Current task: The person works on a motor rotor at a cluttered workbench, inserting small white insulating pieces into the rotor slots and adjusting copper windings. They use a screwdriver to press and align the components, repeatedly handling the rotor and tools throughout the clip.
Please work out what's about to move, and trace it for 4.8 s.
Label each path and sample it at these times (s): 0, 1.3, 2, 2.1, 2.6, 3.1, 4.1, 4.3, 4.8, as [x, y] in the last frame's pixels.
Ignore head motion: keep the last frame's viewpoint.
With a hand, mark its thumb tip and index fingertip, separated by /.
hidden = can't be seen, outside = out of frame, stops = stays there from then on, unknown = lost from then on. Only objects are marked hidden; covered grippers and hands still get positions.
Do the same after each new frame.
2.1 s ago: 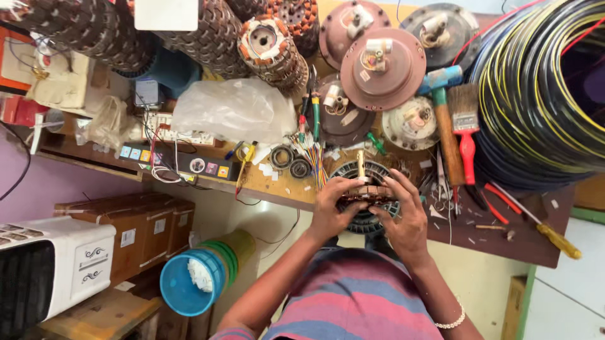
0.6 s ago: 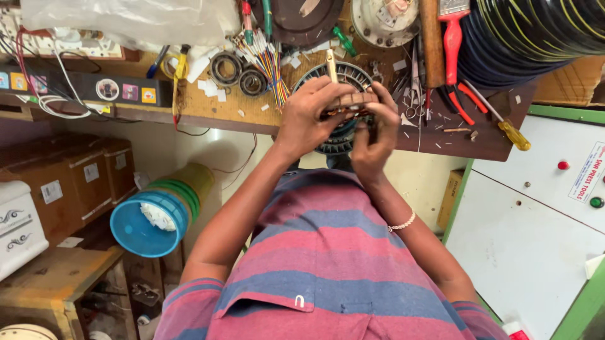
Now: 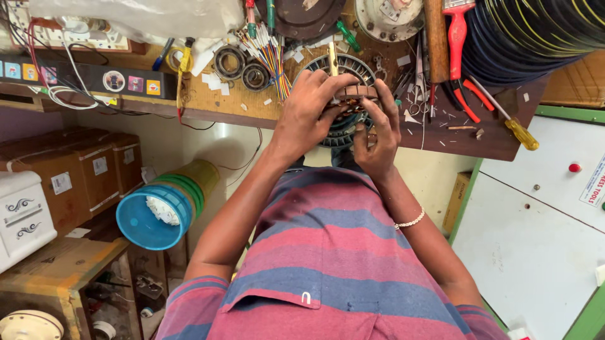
copper-wound motor rotor with shaft: [350, 95] [340, 93] [342, 97] [342, 95] [342, 105] [348, 114] [345, 91] stops
left hand: [341, 107]/[351, 75] [328, 110]/[327, 83] [329, 140]/[351, 120] [330, 140]/[346, 115] [335, 117]/[336, 88] [340, 126]/[340, 103] [223, 106]/[227, 103] [194, 126]/[210, 128] [199, 98]/[198, 82]
right hand: [362, 121]/[364, 98] [353, 109]/[358, 101] [348, 111]/[358, 104] [349, 113]/[361, 103] [356, 116]/[351, 89] [361, 125]/[356, 100] [405, 124]/[404, 120] [397, 157]/[394, 157] [398, 167]/[395, 165]

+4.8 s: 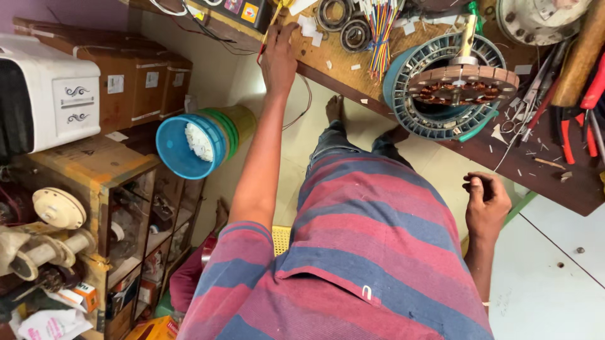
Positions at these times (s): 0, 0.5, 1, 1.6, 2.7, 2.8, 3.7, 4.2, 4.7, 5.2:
steel scissors: [526, 102] [526, 102] [526, 102] [525, 116] [485, 167] [487, 168] [482, 149] [509, 126] [522, 127] [522, 127]
small white insulating piece: hidden hidden hidden [351, 34] [525, 125] [523, 126] [516, 121] [456, 128] [471, 134] [469, 133]
left hand: [289, 42]/[295, 24] [296, 18]/[296, 8] [308, 34]/[306, 26] [349, 33]/[349, 28] [530, 115]/[529, 110] [527, 116]/[525, 112] [517, 110]/[513, 111] [447, 123]/[455, 111] [461, 137]/[462, 132] [452, 136]/[453, 134]
right hand: [475, 178]/[472, 175] [497, 183]/[493, 181] [519, 135]/[532, 135] [505, 142]/[533, 134] [452, 223]/[450, 172] [450, 225]/[446, 170] [454, 202]/[449, 169] [490, 150]/[504, 149] [468, 141]/[481, 127] [483, 144]/[492, 136]

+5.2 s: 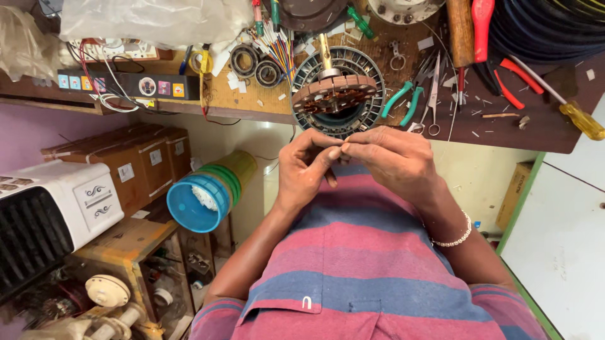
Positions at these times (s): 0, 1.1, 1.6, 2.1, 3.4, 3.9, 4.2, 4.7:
copper-wound motor rotor with shaft: [334, 93] [334, 93] [334, 93] [334, 93] [334, 93] [334, 93] [336, 109] [349, 99]
small white insulating piece: [342, 144] [355, 130] [354, 152] [339, 157] [345, 163] [352, 170] [362, 123] [356, 121]
left hand: [336, 149]/[339, 146] [351, 144]/[351, 129] [346, 153]/[346, 148] [335, 159]/[332, 158] [339, 187]/[328, 178] [341, 189]/[348, 173] [339, 136]/[331, 95] [345, 113]/[348, 86]
right hand: [353, 152]/[350, 146] [362, 131]/[366, 117] [358, 153]/[361, 148] [351, 161]/[350, 152] [355, 164]/[357, 157] [357, 166]/[361, 164] [368, 118]/[375, 122] [360, 118]/[370, 120]

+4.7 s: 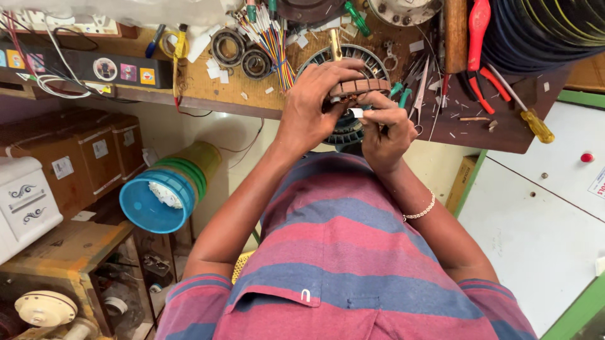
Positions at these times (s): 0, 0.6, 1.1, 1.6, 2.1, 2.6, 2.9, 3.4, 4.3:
copper-wound motor rotor with shaft: [354, 89] [358, 92] [358, 88] [356, 87] [351, 90] [349, 86] [347, 88] [350, 89] [342, 120]
small white insulating piece: [357, 112] [378, 97] [363, 98] [360, 96] [355, 97] [351, 92] [349, 95] [347, 96] hidden
left hand: [347, 104]/[356, 75] [355, 106]/[364, 77] [352, 103]/[363, 74] [354, 110]/[357, 65] [343, 102]/[349, 80] [345, 98]/[346, 76] [344, 99]/[344, 78] [343, 102]/[346, 82] [349, 142]/[332, 119]
right hand: [361, 109]/[372, 112] [383, 97]/[393, 97] [382, 102]/[373, 90] [369, 98]/[371, 89] [363, 97]/[367, 95] [365, 99]/[357, 93] [365, 103]/[352, 95] [361, 102]/[347, 95] [347, 136]/[350, 110]

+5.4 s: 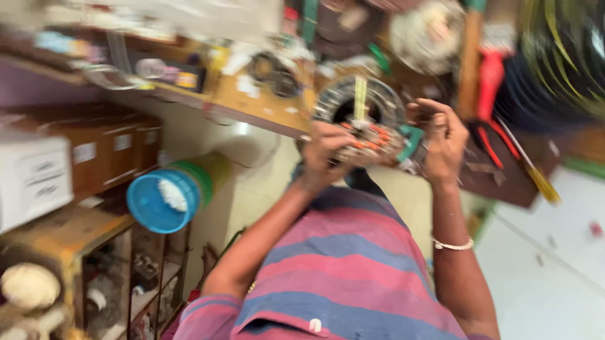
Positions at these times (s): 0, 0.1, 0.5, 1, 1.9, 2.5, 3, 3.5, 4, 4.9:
copper-wound motor rotor with shaft: [363, 142] [369, 149] [368, 140] [374, 141] [376, 142] stops
green-handled screwdriver: [380, 58] [380, 58] [380, 53] [469, 122] [448, 185] [434, 182] [421, 181] [418, 171] [414, 178] [406, 185]
left hand: [364, 161]/[351, 142] [365, 165]/[355, 146] [363, 168]/[354, 146] [368, 164]/[356, 143] [380, 166]/[365, 145] [377, 159]/[365, 139] [380, 163]/[369, 138] [381, 160]/[367, 138] stops
right hand: [427, 118]/[417, 108] [409, 95]/[406, 86] [390, 60]/[394, 47] [483, 120]/[498, 105] [430, 179]/[479, 167] [428, 176]/[459, 178] [415, 171]/[442, 177] [414, 166]/[440, 162] [410, 171]/[435, 176] [422, 176]/[457, 175]

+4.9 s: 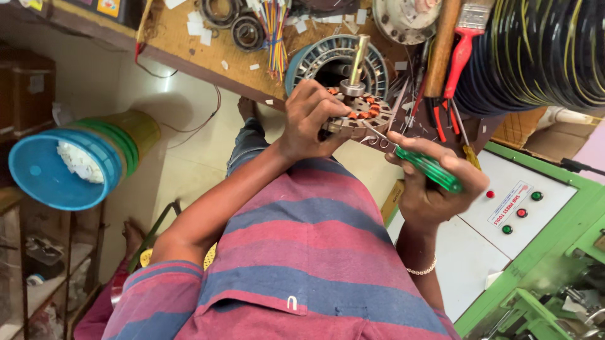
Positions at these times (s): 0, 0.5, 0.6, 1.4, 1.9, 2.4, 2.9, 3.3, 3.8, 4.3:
copper-wound motor rotor with shaft: [354, 109] [353, 107] [353, 107] [351, 105] [354, 107] [361, 103] [377, 81] [370, 85] [370, 74] [356, 100]
green-handled screwdriver: [419, 162] [395, 154] [395, 154] [393, 137] [447, 152] [509, 157] [510, 157] [526, 158] [520, 163] [510, 171]
left hand: [357, 129]/[343, 111] [357, 130]/[344, 109] [357, 128]/[344, 109] [359, 128]/[344, 107] [354, 126]/[344, 106] [361, 114]/[350, 91] [371, 86]/[373, 62] [364, 92]/[368, 64] [365, 76]/[359, 53] [342, 112]/[352, 85]
right hand: [405, 149]/[447, 148] [383, 148]/[414, 146] [382, 147]/[412, 146] [379, 130]/[407, 120] [430, 140]/[483, 140] [496, 150]/[561, 151] [500, 155]/[541, 148] [522, 155]/[559, 147] [517, 162]/[545, 150] [506, 172]/[527, 161]

